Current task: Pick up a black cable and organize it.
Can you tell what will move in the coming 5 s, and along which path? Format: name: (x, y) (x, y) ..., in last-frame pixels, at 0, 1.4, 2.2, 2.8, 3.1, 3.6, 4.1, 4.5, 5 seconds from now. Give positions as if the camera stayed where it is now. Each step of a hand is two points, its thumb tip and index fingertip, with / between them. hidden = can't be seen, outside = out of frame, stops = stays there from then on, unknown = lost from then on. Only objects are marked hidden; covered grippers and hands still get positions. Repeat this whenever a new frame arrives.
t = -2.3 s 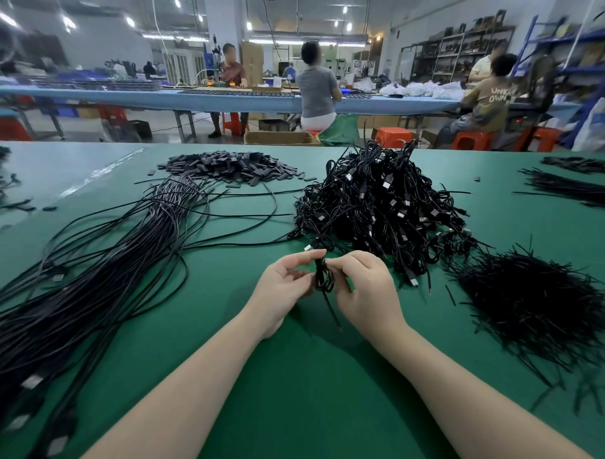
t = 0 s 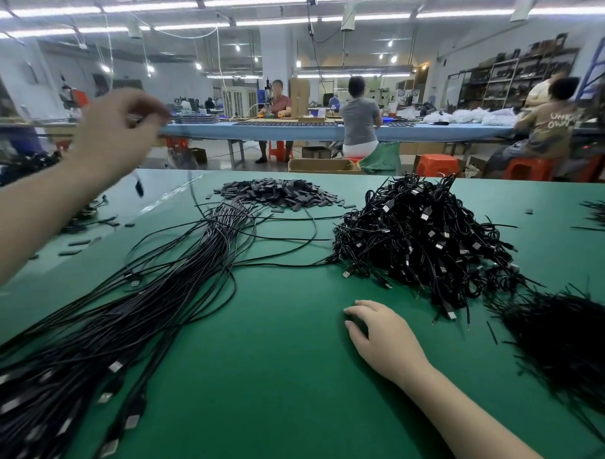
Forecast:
black USB cable: (184, 156) (321, 233) (333, 220) (336, 221) (330, 223) (350, 245) (361, 245) (366, 275) (387, 321)
left hand: (161, 114)/(171, 108) (341, 207)/(345, 254) (335, 193)/(364, 207) (341, 193)/(368, 207) (332, 184)/(340, 196) (354, 210)/(365, 225) (361, 217)/(370, 234) (349, 270)/(349, 264) (347, 346)/(355, 341)
right hand: (349, 317)/(343, 303) (359, 228)/(367, 254) (355, 222)/(347, 246) (349, 216)/(342, 239) (351, 254)/(336, 256) (355, 243)/(348, 250) (352, 252)/(359, 254) (369, 285)/(379, 304) (395, 315)/(398, 311)

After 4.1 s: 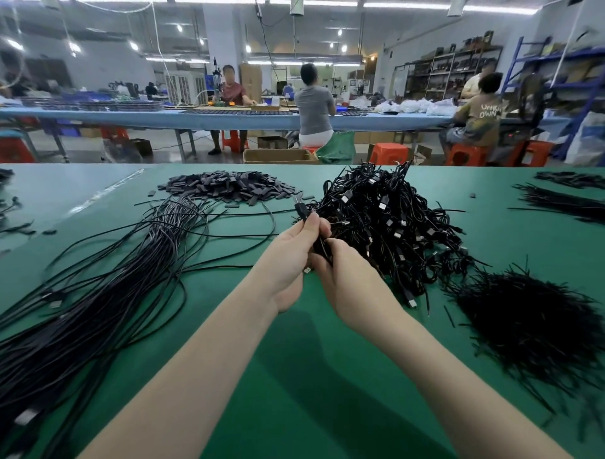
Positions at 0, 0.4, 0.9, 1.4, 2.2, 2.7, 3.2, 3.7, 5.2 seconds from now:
black USB cable: (320, 242) (327, 274) (351, 319) (318, 293) (310, 286) (318, 307) (351, 331) (301, 277) (312, 291)
black twist tie: hidden hidden hidden hidden (479, 250) (319, 320) (342, 322) (307, 289) hidden
left hand: (318, 212)/(329, 231) (309, 270)/(309, 264) (312, 351)/(320, 345) (312, 299)/(300, 316) (306, 294)/(295, 316) (319, 313)/(311, 310) (333, 340)/(317, 347) (299, 286)/(304, 288) (312, 305)/(322, 298)
right hand: (311, 251)/(319, 252) (331, 283)/(342, 302) (359, 313)/(361, 308) (496, 281)/(509, 286) (473, 249)/(485, 253) (319, 294)/(325, 297) (329, 309)/(341, 307) (308, 283)/(309, 293) (330, 285)/(330, 289)

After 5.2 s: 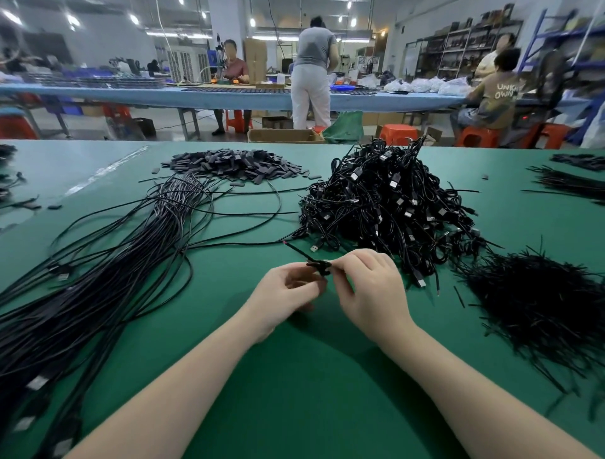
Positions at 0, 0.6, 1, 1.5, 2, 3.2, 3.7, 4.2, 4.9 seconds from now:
black USB cable: hidden hidden hidden hidden hidden hidden hidden (161, 65) (349, 243)
left hand: (320, 282)/(330, 275) (312, 261)/(320, 288) (306, 262)/(329, 264) (296, 257)/(318, 274) (313, 261)/(316, 284) unknown
right hand: (339, 262)/(339, 266) (334, 273)/(330, 267) (337, 267)/(337, 273) (336, 257)/(334, 264) (331, 264)/(326, 270) (325, 292)/(319, 281) (326, 292)/(318, 281) (327, 290)/(321, 266) (386, 246)/(377, 249)

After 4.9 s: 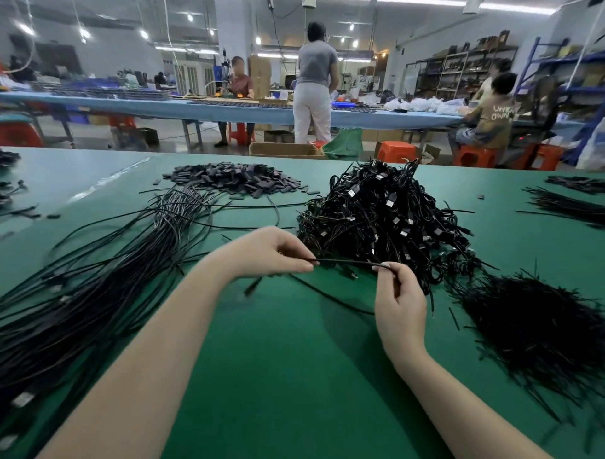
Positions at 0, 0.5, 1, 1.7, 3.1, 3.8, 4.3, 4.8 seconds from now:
black USB cable: (345, 262) (292, 247) (310, 276) (317, 239) (331, 228) (339, 257) (350, 256) (353, 278)
left hand: (316, 266)/(318, 265) (273, 177)/(280, 185) (320, 260)/(322, 295) (325, 210)/(344, 225) (318, 187)/(342, 205) (342, 217)/(355, 232) (354, 229)/(367, 250) (333, 272)/(369, 245)
right hand: (382, 265)/(373, 268) (331, 294)/(321, 303) (342, 271)/(345, 293) (332, 259)/(315, 257) (325, 277)/(314, 303) (346, 254)/(331, 255) (339, 266)/(348, 268) (342, 286)/(357, 305)

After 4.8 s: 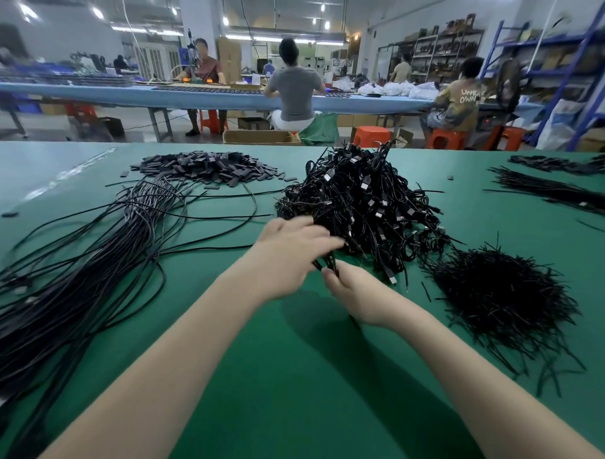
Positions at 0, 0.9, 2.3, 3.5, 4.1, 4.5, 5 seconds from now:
black USB cable: (330, 260) (332, 286) (287, 217) (326, 193) (308, 210) (309, 216) (305, 209)
black twist tie: hidden hidden (446, 200) (331, 198) (308, 217) hidden hidden
left hand: (311, 256)/(344, 227) (324, 284)/(305, 293) (295, 205)/(288, 225) (324, 192)/(326, 216) (303, 204)/(307, 215) (304, 204)/(306, 222) (299, 171)/(316, 219)
right hand: (320, 269)/(335, 286) (389, 272)/(391, 247) (447, 201)/(448, 199) (325, 202)/(325, 198) (306, 217)/(308, 228) (309, 219)/(308, 226) (314, 214)/(328, 226)

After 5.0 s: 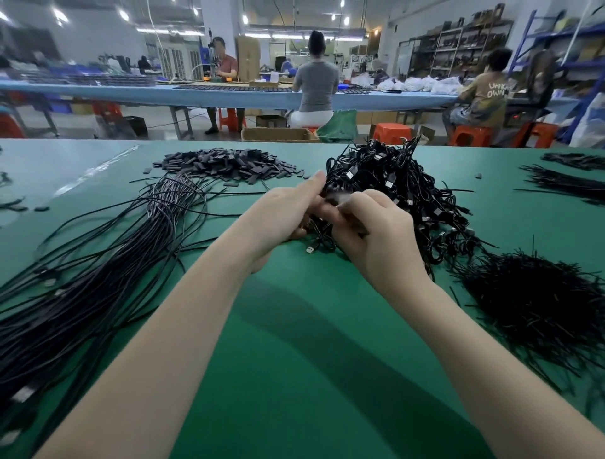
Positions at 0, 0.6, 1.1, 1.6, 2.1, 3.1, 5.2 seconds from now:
black USB cable: (330, 208) (320, 232) (324, 222) (338, 215) (321, 229) (326, 215) hidden
left hand: (325, 167)/(342, 218) (312, 238)/(340, 212) (331, 191)/(318, 175) (325, 215)/(354, 185) (328, 200)/(310, 161) (330, 200)/(335, 231) (185, 39)/(186, 46)
right hand: (340, 213)/(354, 226) (334, 226)/(332, 226) (340, 211)/(341, 214) (350, 201)/(345, 199) (336, 218)/(338, 220) (345, 211)/(348, 214) (329, 271)/(330, 240)

